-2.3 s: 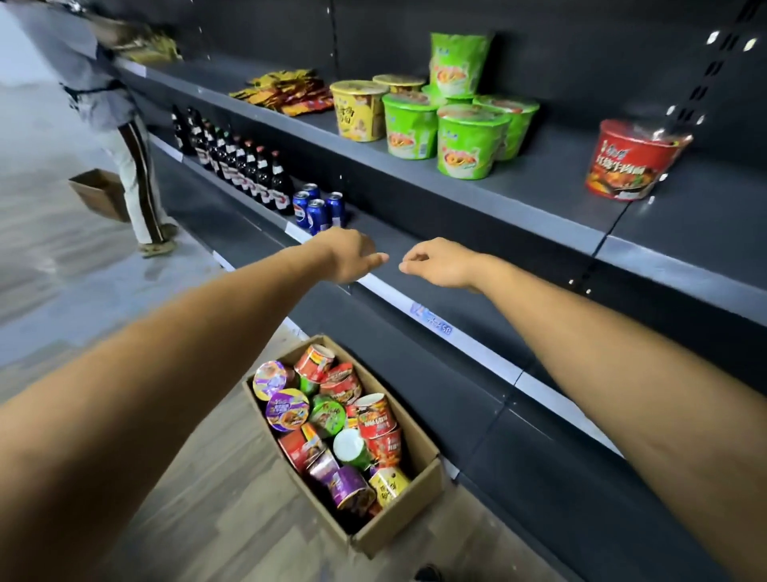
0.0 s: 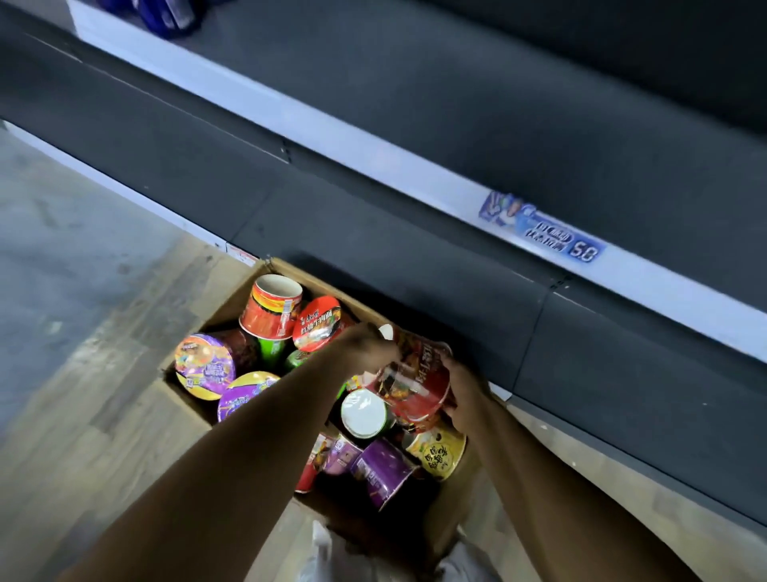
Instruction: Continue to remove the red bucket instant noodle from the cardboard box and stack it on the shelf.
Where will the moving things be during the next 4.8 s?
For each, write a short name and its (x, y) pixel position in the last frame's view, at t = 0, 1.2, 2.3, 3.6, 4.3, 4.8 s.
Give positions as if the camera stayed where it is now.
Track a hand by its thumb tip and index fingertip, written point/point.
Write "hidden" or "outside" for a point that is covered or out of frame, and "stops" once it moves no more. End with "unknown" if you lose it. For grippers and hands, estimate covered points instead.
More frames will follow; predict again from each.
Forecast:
red instant noodle bucket: (413, 378) outside hidden hidden hidden hidden

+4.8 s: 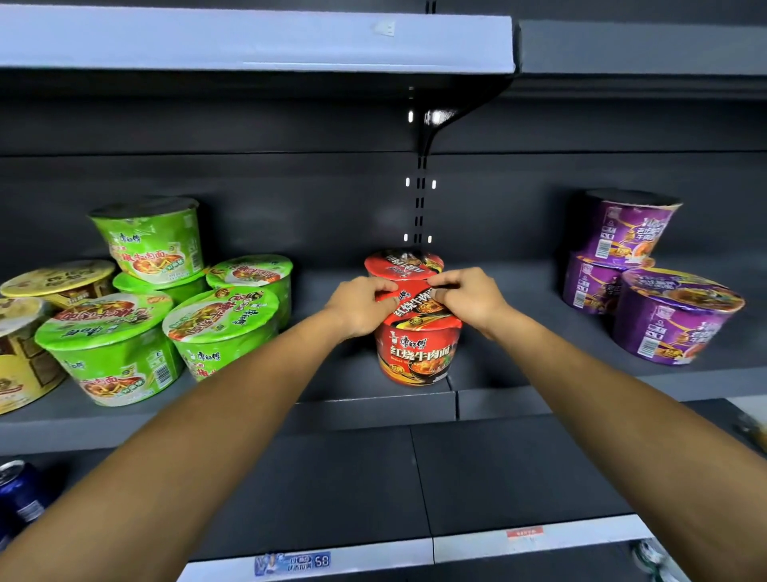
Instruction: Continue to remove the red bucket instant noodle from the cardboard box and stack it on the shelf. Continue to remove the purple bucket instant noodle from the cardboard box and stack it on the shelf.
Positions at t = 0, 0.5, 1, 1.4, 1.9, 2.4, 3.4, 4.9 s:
left hand: (398, 294)/(395, 280) (405, 295)/(403, 284) (407, 283)/(405, 283) (374, 281)/(369, 280) (263, 329)/(274, 335) (207, 511)/(216, 515) outside outside
right hand: (432, 288)/(429, 278) (438, 285)/(432, 280) (440, 275)/(432, 278) (406, 274)/(396, 273) (299, 307)/(286, 309) (228, 512)/(209, 515) outside outside

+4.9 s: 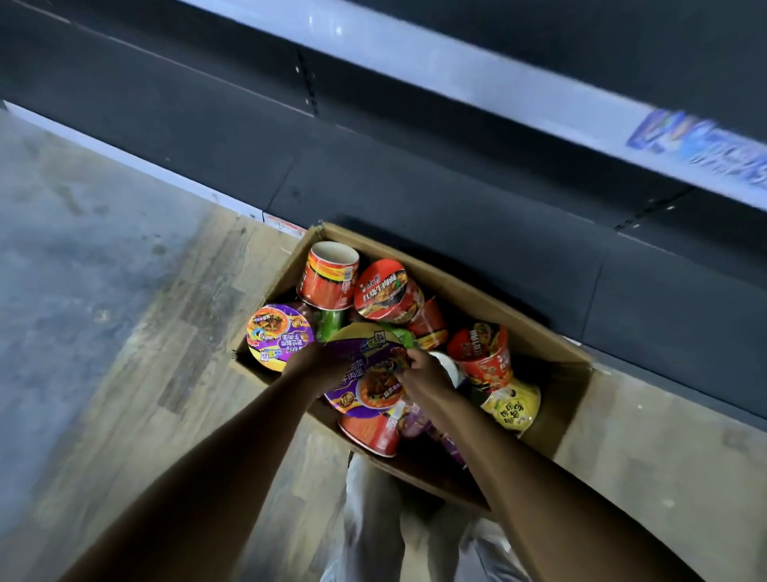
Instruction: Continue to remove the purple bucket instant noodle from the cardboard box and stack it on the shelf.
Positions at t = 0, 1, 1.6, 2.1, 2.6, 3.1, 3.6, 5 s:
left hand: (344, 357)/(333, 368) outside unknown
right hand: (397, 370)/(400, 349) outside unknown

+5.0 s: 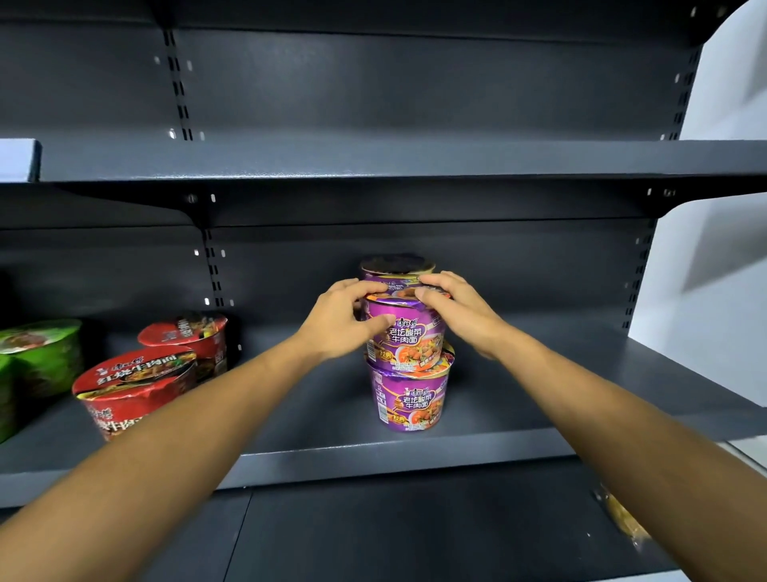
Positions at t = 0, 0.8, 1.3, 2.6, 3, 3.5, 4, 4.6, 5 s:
left hand: (389, 320)/(384, 286) (400, 317)/(390, 283) (401, 317)/(390, 283) (404, 317)/(390, 280) (364, 319)/(364, 276) (302, 322)/(303, 289) (34, 438)/(51, 391) outside outside
right hand: (417, 289)/(419, 275) (426, 284)/(421, 273) (428, 284)/(422, 273) (428, 288)/(421, 274) (430, 270)/(432, 262) (361, 279)/(358, 264) (107, 402)/(109, 384) outside outside

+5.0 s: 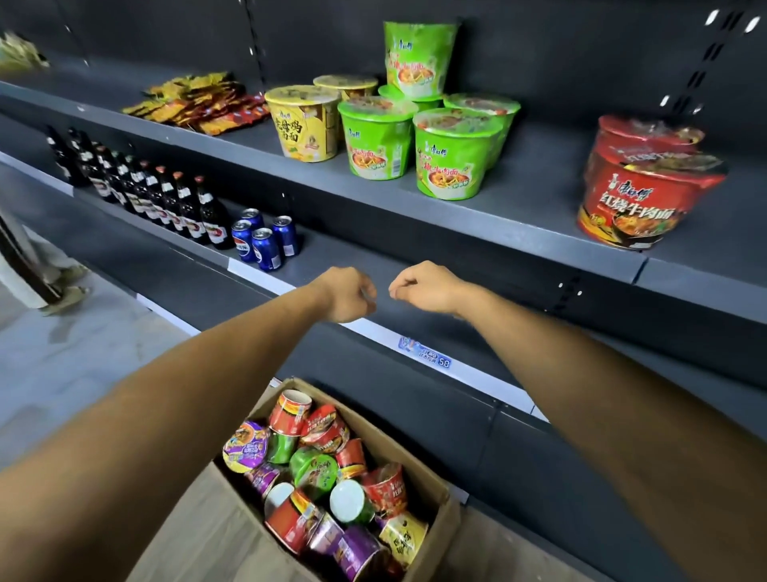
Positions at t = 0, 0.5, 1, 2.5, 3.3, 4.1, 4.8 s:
purple instant noodle bucket: (246, 446) (246, 446) (246, 446) (260, 417) (321, 358) (556, 416) outside
left hand: (371, 304)/(373, 297) (339, 332)/(344, 317) (247, 377)/(263, 359) (245, 398)/(240, 401) (301, 354)/(310, 325) (558, 436)/(614, 398) outside
right hand: (396, 292)/(391, 300) (358, 324)/(358, 325) (277, 383)/(284, 385) (279, 412)/(278, 422) (344, 367)/(343, 379) (637, 401)/(612, 428) outside

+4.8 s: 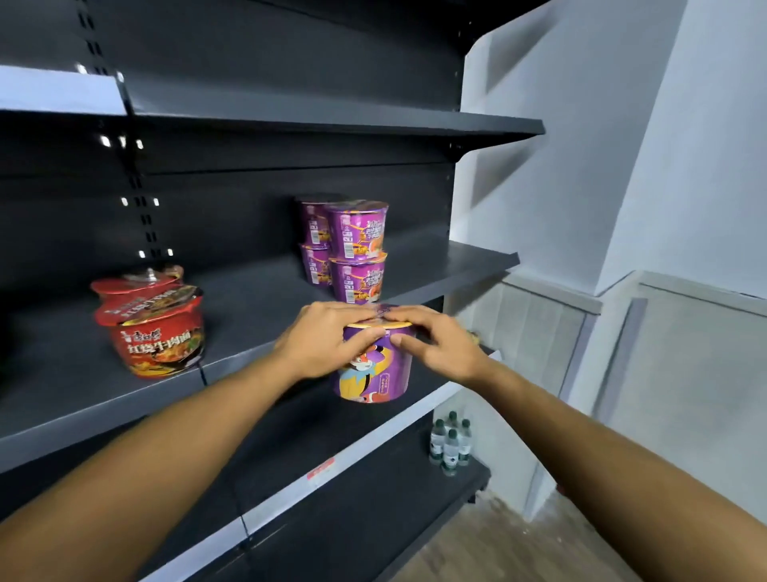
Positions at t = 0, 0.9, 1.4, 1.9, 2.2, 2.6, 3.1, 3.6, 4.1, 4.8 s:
purple instant noodle bucket: (374, 358) (445, 245) (438, 245) (419, 242) (410, 237) (398, 234) (395, 233) (403, 232) (402, 232) (396, 232)
left hand: (382, 328)/(381, 311) (443, 232)/(427, 232) (432, 236)/(417, 236) (415, 243)/(399, 239) (403, 241)/(391, 238) (385, 237)/(377, 229) (380, 244)/(371, 233) (387, 238)/(370, 233) (380, 226)/(374, 229) (376, 229)/(371, 233)
right hand: (389, 335)/(382, 314) (443, 239)/(437, 230) (431, 244)/(424, 234) (414, 252)/(408, 240) (402, 250)/(395, 240) (388, 245)/(377, 234) (401, 244)/(379, 227) (395, 235)/(386, 229) (397, 241)/(377, 224) (381, 247)/(373, 233)

